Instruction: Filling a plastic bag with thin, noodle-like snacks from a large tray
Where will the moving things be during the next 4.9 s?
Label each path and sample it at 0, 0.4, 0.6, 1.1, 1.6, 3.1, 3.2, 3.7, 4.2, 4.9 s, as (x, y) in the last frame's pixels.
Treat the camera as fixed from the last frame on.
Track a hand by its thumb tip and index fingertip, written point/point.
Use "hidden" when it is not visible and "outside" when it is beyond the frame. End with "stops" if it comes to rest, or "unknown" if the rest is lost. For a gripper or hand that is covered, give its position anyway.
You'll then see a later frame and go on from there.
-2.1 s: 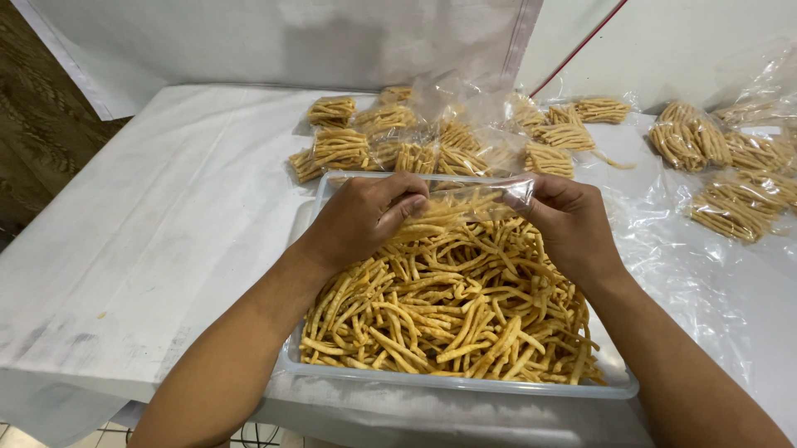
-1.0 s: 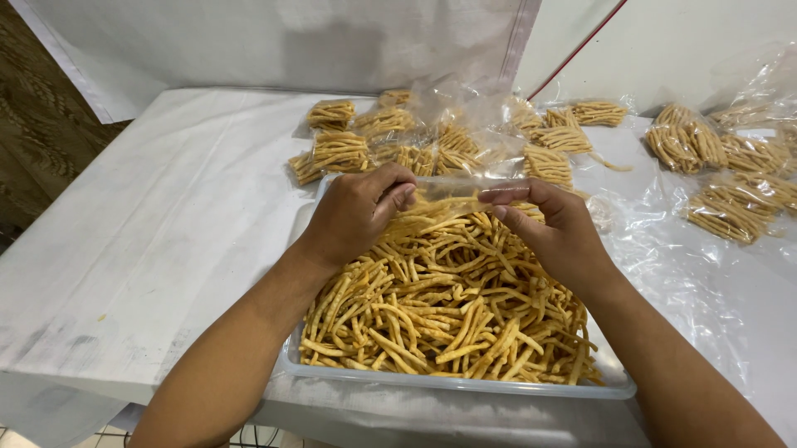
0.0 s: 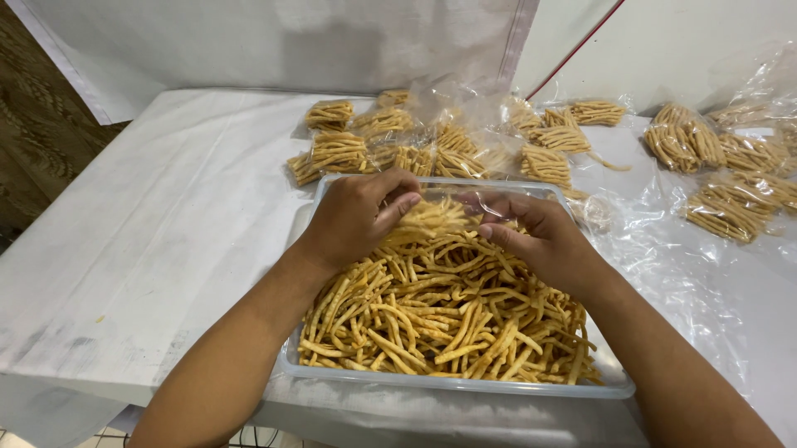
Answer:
clear plastic bag partly filled with snack sticks: (445, 213) (445, 217) (444, 214) (442, 188) (434, 194) (423, 170) (422, 170) (430, 178) (435, 189) (437, 192)
small bunch of yellow snack sticks: hidden hidden hidden hidden hidden (485, 215) (488, 218) (530, 151) (519, 153) (498, 173)
left hand: (418, 198)/(420, 189) (422, 219)/(414, 214) (416, 212)/(412, 208) (398, 179)/(401, 181) (406, 185)/(411, 183) (389, 165)/(386, 164) (388, 163)/(387, 162) (392, 169)/(395, 169) (403, 185)/(404, 180) (397, 175)/(404, 178)
right hand: (479, 231)/(483, 234) (487, 214)/(488, 224) (493, 210)/(497, 221) (521, 206)/(514, 185) (492, 235)/(471, 220) (473, 227)/(461, 220) (471, 233)/(461, 224) (543, 159)/(544, 144) (546, 160)/(547, 154) (524, 177)/(526, 165)

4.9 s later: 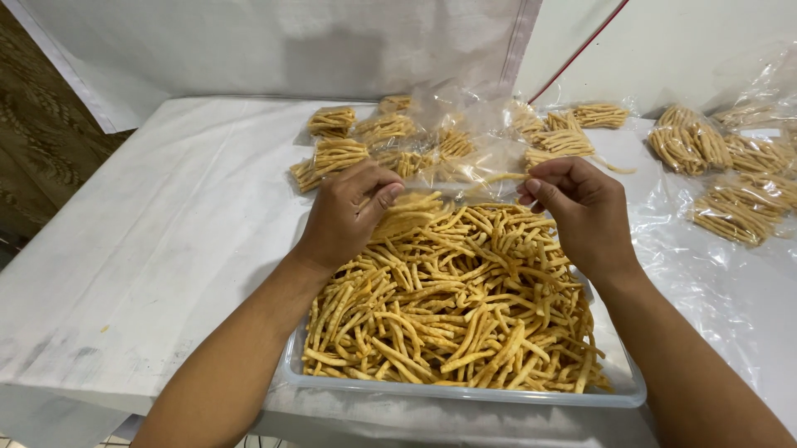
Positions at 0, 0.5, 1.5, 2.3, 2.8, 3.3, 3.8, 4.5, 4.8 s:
clear plastic bag partly filled with snack sticks: (441, 199) (444, 212) (443, 207) (443, 217) (443, 219) (440, 209) stops
small bunch of yellow snack sticks: (502, 179) (482, 204) (470, 199) hidden hidden hidden hidden hidden hidden
left hand: (400, 183)/(407, 185) (408, 195)/(415, 195) (408, 195)/(413, 196) (413, 203)/(418, 205) (415, 203)/(420, 204) (406, 189)/(409, 192) stops
right hand: (528, 182)/(530, 171) (515, 194)/(518, 196) (512, 191)/(516, 182) (509, 209)/(488, 192) (516, 230)/(466, 204) (514, 208)/(488, 192) (496, 205)/(494, 224) (494, 209)/(498, 232) (495, 213)/(496, 233)

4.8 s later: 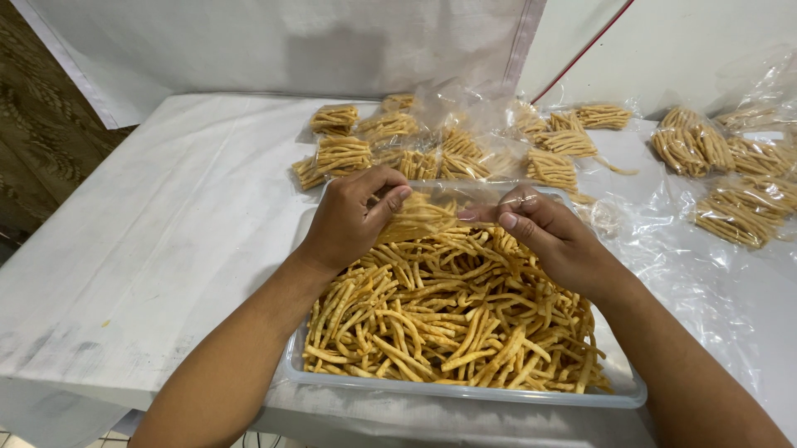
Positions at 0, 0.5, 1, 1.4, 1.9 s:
clear plastic bag partly filled with snack sticks: (441, 209) (442, 213) (443, 207) (444, 199) (434, 192)
left hand: (407, 187)/(410, 190) (415, 194)/(419, 196) (406, 184)/(409, 188) (399, 177)/(400, 183) (395, 175)/(393, 178)
right hand: (498, 212)/(499, 233) (487, 221)/(488, 242) (508, 204)/(504, 226) (538, 181)/(533, 183) (494, 260)/(455, 261)

